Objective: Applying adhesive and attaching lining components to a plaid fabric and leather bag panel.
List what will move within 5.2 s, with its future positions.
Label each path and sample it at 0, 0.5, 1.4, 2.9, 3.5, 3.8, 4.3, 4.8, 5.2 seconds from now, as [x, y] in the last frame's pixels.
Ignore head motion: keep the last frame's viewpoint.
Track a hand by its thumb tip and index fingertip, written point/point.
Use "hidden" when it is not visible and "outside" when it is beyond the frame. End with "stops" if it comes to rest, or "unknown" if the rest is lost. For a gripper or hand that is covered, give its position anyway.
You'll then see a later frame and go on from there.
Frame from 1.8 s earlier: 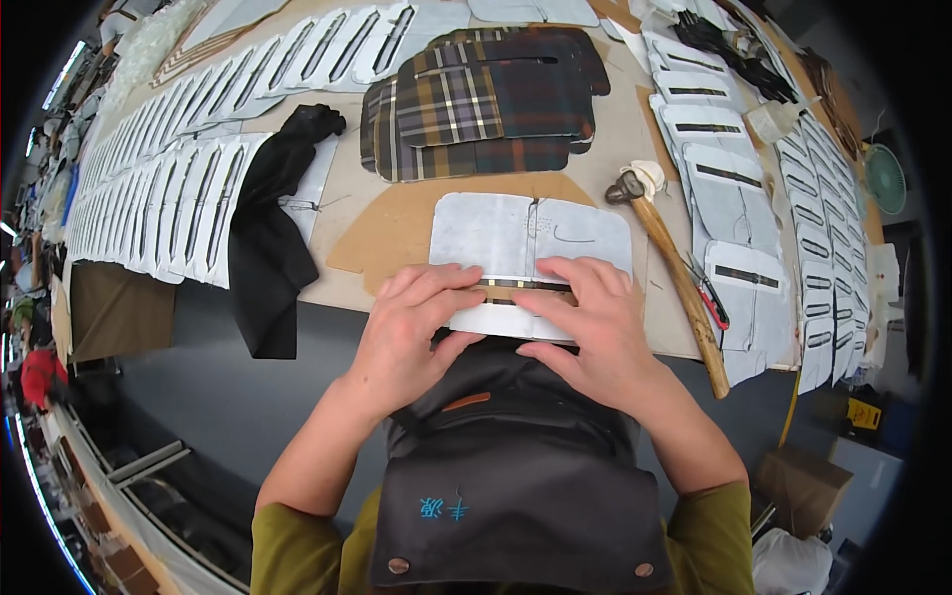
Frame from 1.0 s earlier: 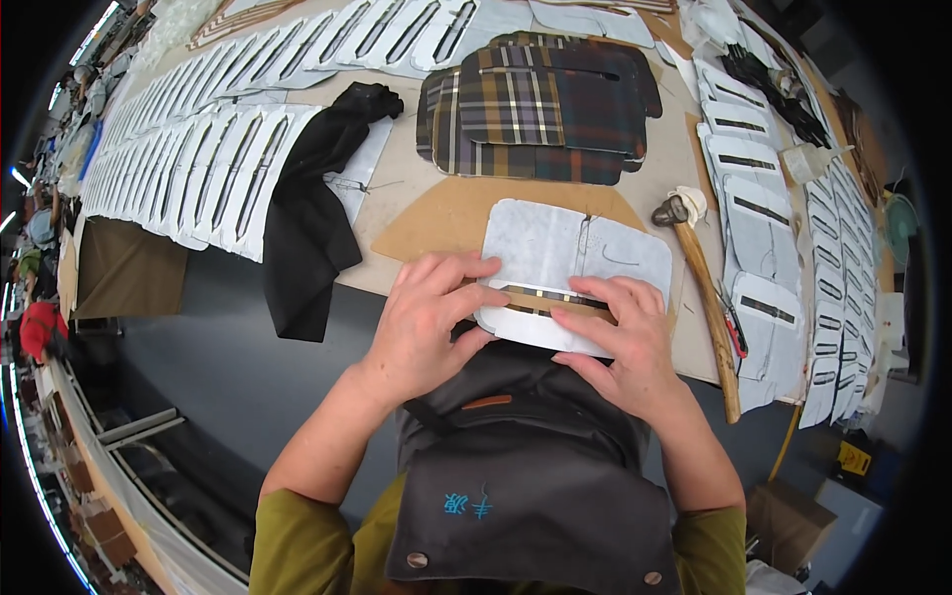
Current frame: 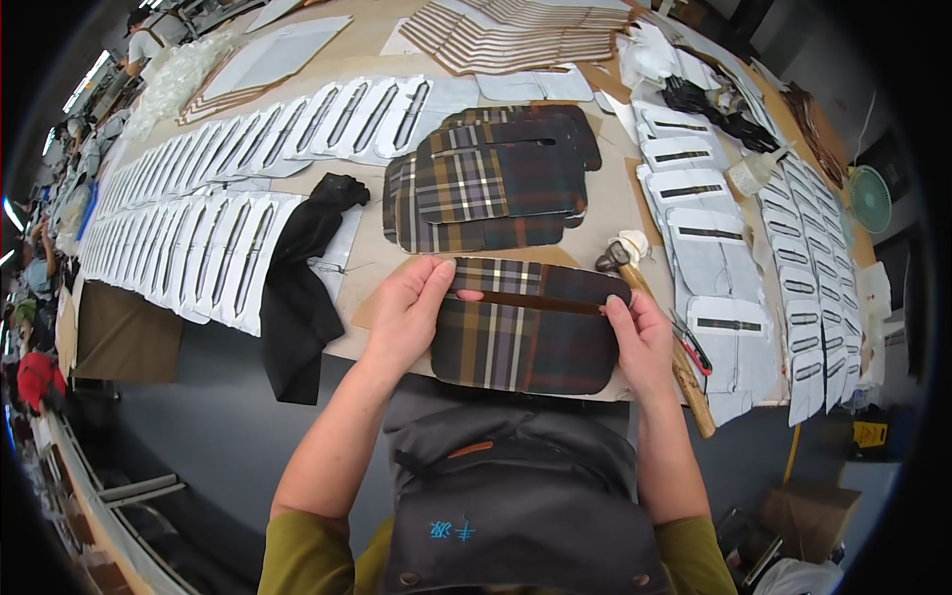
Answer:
plaid bag panel with slot and white backing: [527, 327] [520, 260] [486, 192] stops
white-backed bag panel with slot: [714, 257] [714, 257] [717, 263] [481, 340] [487, 338] [483, 332] stops
left hand: [449, 262]/[465, 279] [433, 197]/[449, 215] [527, 345]/[536, 327] [498, 363]/[505, 348] [498, 360]/[506, 345] [500, 359]/[507, 337] [541, 353]/[535, 329] [527, 354]/[528, 340] [529, 358]/[532, 347]
right hand: [609, 298]/[602, 307] [609, 299]/[609, 295] [677, 286]/[683, 254] [500, 314]/[488, 292] [503, 277]/[511, 290] [523, 295]/[539, 305] [530, 279]/[532, 298] [561, 335]/[545, 320] [582, 342]/[562, 349]

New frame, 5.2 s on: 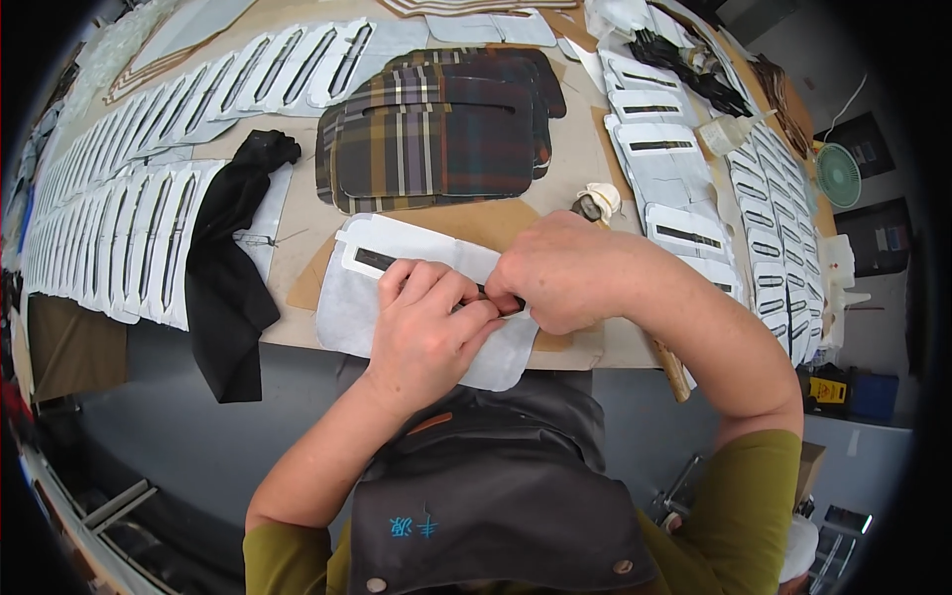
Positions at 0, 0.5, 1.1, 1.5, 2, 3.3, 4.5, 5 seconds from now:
white-backed bag panel with slot: [430, 300] [430, 306] [485, 316] [520, 310] [512, 307] [506, 321] [465, 321] [474, 318]
left hand: [489, 325]/[492, 314] [484, 316]/[480, 310] [467, 307]/[456, 294] [425, 333]/[435, 290] [440, 290]/[441, 242] [405, 307]/[416, 315] [422, 307]/[413, 287] [460, 312]/[468, 291]
right hand: [548, 306]/[525, 314] [545, 314]/[540, 313] [506, 325]/[497, 285] [468, 331]/[470, 308] [453, 308]/[471, 300] [463, 312]/[469, 306] [488, 305]/[480, 288] [502, 308]/[487, 298]

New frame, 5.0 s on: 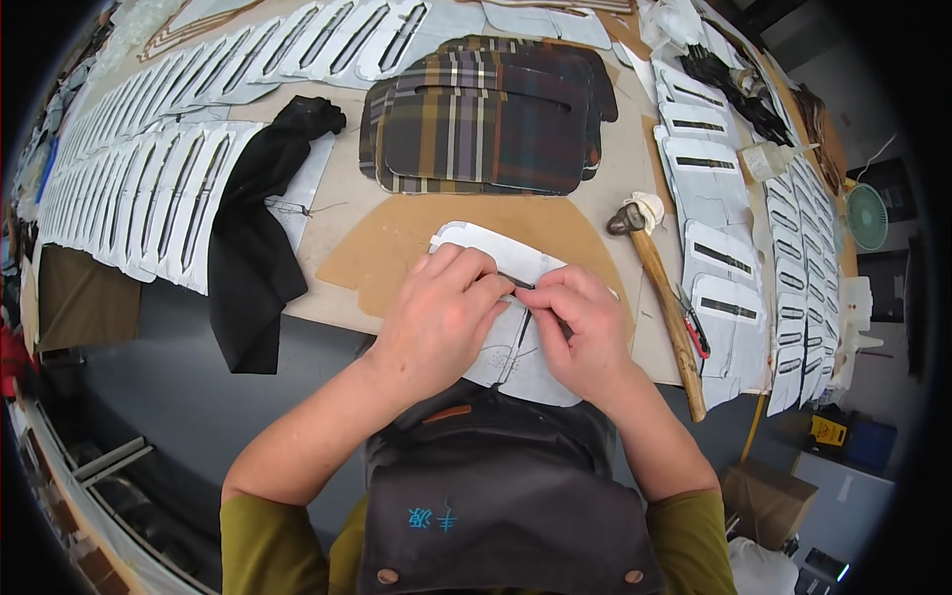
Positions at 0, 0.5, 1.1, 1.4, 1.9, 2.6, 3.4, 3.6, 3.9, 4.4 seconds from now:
left hand: [495, 306]/[506, 286] [501, 337]/[507, 294] [516, 337]/[532, 296] [512, 337]/[529, 302] [509, 343]/[528, 302] [496, 338]/[520, 302] [498, 353]/[511, 321] [486, 351]/[496, 311] [458, 315]/[463, 273] [489, 333]/[493, 302]
right hand: [537, 307]/[524, 295] [541, 317]/[533, 303] [556, 322]/[540, 306] [567, 331]/[550, 315] [593, 347]/[576, 327] [593, 350]/[583, 331] [535, 319]/[526, 299] [541, 314]/[528, 302] [543, 319]/[528, 303] [644, 281]/[658, 264]

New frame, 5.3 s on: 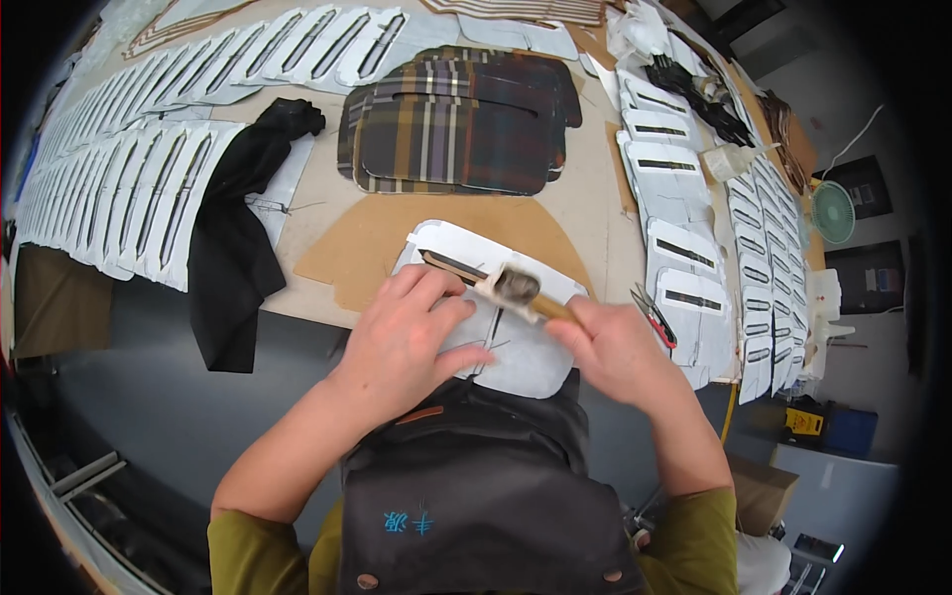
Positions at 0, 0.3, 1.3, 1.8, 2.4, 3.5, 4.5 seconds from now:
white-backed bag panel with slot: [485, 308] [483, 309] [491, 249] [502, 262] [484, 253] stops
wooden-handled hammer with cloth-wrapped head: [583, 323] [649, 268] [633, 270] stops
left hand: [471, 355]/[468, 317] [446, 365]/[473, 348] [429, 307]/[416, 285] [446, 316]/[452, 295] [423, 290]/[424, 254] [459, 331]/[464, 317] [441, 322]/[450, 286]
right hand: [554, 325]/[581, 330] [631, 260]/[637, 258] [508, 310]/[522, 276] [498, 302]/[503, 291] [460, 289]/[459, 275] [489, 305]/[493, 296] [487, 307]/[480, 295]

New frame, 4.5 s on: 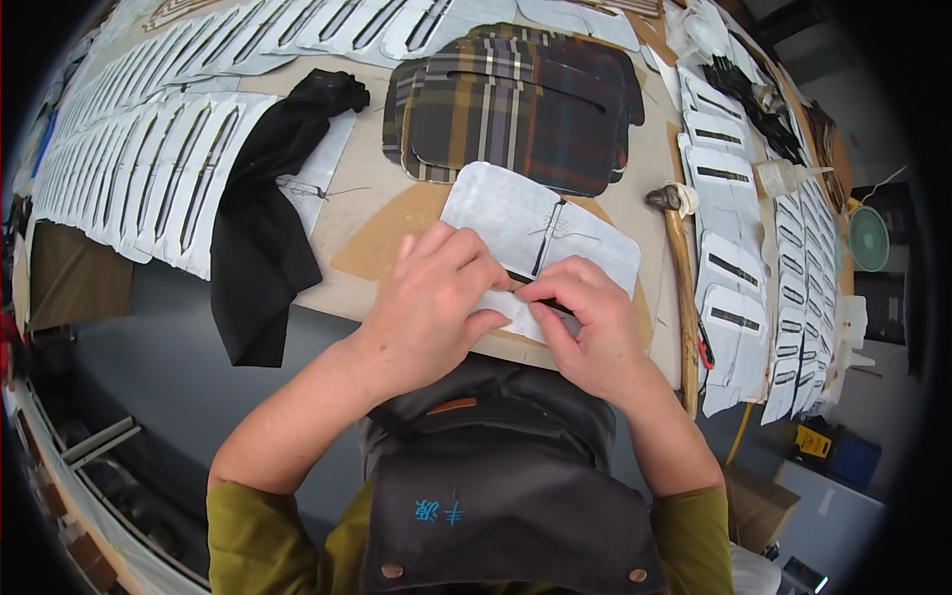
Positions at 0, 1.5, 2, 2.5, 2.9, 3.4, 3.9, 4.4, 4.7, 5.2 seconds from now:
left hand: [487, 322]/[502, 287] [512, 335]/[529, 299] [507, 338]/[517, 310] [509, 336]/[510, 310] [505, 334]/[513, 322] [506, 335]/[514, 323] [504, 342]/[513, 326] [505, 335]/[504, 328] [492, 325]/[490, 318] [513, 279]/[515, 271]
right hand: [537, 310]/[531, 298] [555, 326]/[544, 308] [559, 329]/[546, 308] [551, 328]/[554, 307] [540, 309]/[547, 304] [545, 309]/[553, 305] [548, 287]/[550, 287] [546, 295]/[551, 292] [547, 276]/[546, 280] [536, 263]/[528, 272]

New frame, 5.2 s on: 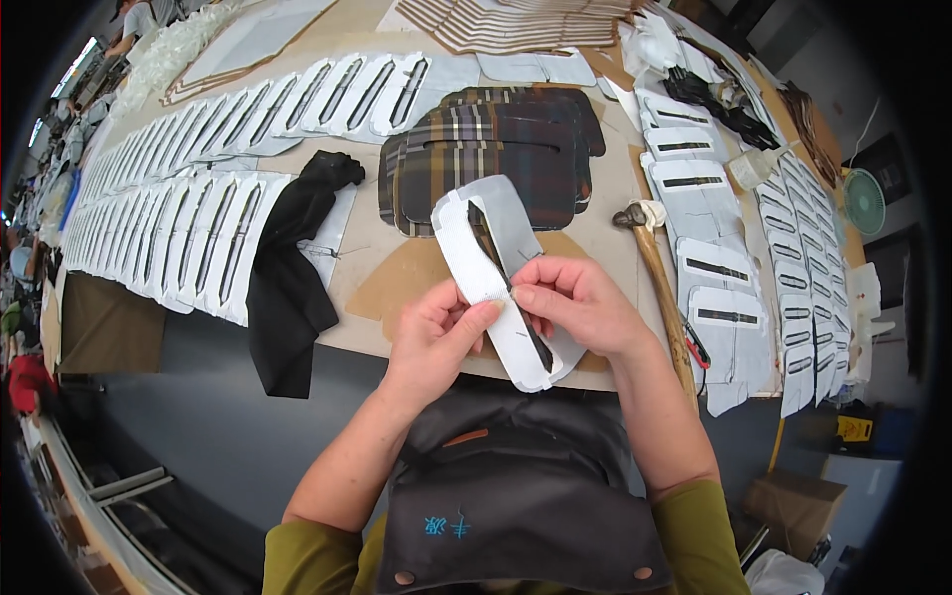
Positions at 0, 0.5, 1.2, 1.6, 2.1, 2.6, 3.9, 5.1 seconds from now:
white-backed bag panel with slot: [507, 281] [522, 289] [548, 279] [534, 287] [543, 289] [530, 299] [513, 291] [510, 289]
left hand: [494, 307]/[497, 301] [504, 308]/[517, 319] [531, 333]/[511, 326] [513, 319]/[495, 321] [526, 325]/[523, 337] [523, 312]/[534, 307] [489, 345]/[486, 344] [485, 352]/[496, 333]
right hand: [512, 290]/[507, 299] [523, 305]/[528, 321] [546, 301]/[565, 308] [529, 310]/[554, 315] [541, 322]/[560, 328] [537, 321]/[549, 330] [512, 313]/[521, 305] [528, 346]/[510, 326]

